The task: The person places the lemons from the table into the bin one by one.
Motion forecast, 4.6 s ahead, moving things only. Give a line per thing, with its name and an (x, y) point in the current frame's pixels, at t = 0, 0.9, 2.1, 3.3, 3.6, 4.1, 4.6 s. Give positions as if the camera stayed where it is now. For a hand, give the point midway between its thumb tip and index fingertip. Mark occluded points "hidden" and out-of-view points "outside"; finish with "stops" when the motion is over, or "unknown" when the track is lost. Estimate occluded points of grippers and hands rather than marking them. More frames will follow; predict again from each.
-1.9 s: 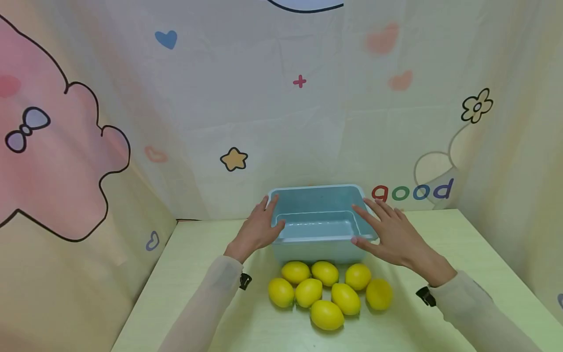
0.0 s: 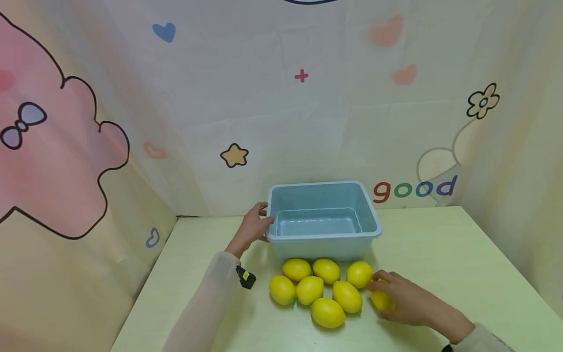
yellow lemon: (383, 296) (383, 301) (366, 250) (325, 195) (319, 188) (319, 185) (316, 189)
right hand: (368, 296) (371, 300) (352, 249) (319, 198) (314, 192) (314, 190) (313, 195)

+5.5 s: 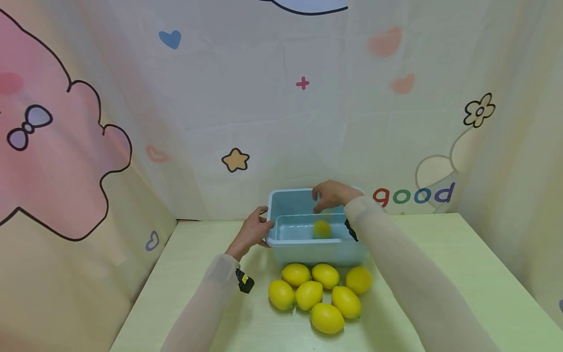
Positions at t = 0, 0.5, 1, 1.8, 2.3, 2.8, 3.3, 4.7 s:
right hand: (315, 205) (316, 201) (319, 201) (327, 216) (336, 235) (345, 256) (354, 272) (347, 280)

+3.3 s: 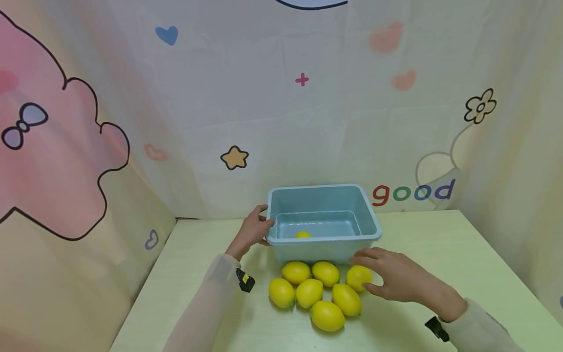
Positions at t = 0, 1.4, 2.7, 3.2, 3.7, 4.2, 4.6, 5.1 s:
yellow lemon: (359, 278) (357, 281) (366, 284) (365, 280) (363, 261) (357, 237) (353, 223) (345, 208)
right hand: (355, 269) (348, 278) (357, 281) (355, 278) (352, 261) (346, 238) (343, 225) (336, 212)

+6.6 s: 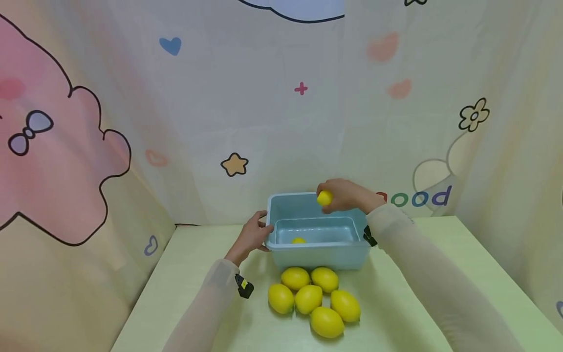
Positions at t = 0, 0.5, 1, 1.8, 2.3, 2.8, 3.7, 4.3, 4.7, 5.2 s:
yellow lemon: (325, 198) (327, 201) (328, 207) (343, 241) stops
right hand: (321, 203) (322, 205) (321, 210) (319, 207) (317, 205) (316, 212) (321, 237) (330, 267) (333, 287) (337, 304)

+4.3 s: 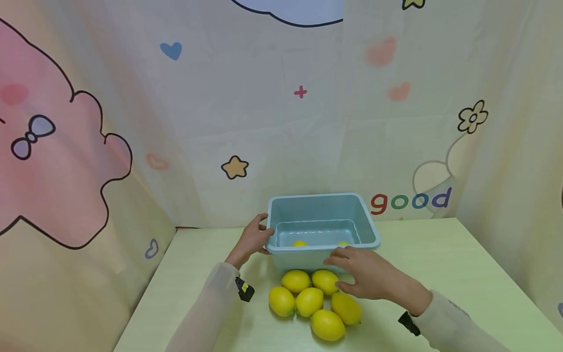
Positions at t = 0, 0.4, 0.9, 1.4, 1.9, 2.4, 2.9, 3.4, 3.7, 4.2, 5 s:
yellow lemon: (347, 309) (347, 309) (347, 309) (348, 313) (349, 312) (347, 302) (345, 282) (342, 259) (340, 243) (333, 220) (321, 198)
right hand: (331, 269) (333, 290) (338, 307) (341, 309) (342, 309) (340, 298) (338, 283) (333, 260) (331, 245) (326, 223) (316, 201)

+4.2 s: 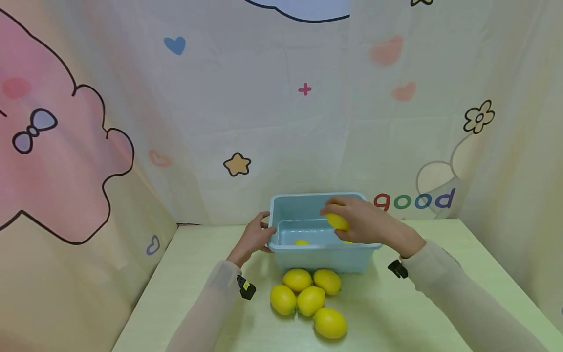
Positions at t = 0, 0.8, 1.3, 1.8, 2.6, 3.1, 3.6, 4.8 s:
yellow lemon: (338, 219) (326, 197) (324, 192) (330, 196) (336, 209) (326, 232) stops
right hand: (329, 222) (319, 200) (319, 196) (323, 199) (324, 211) (325, 214) (324, 209) (322, 217)

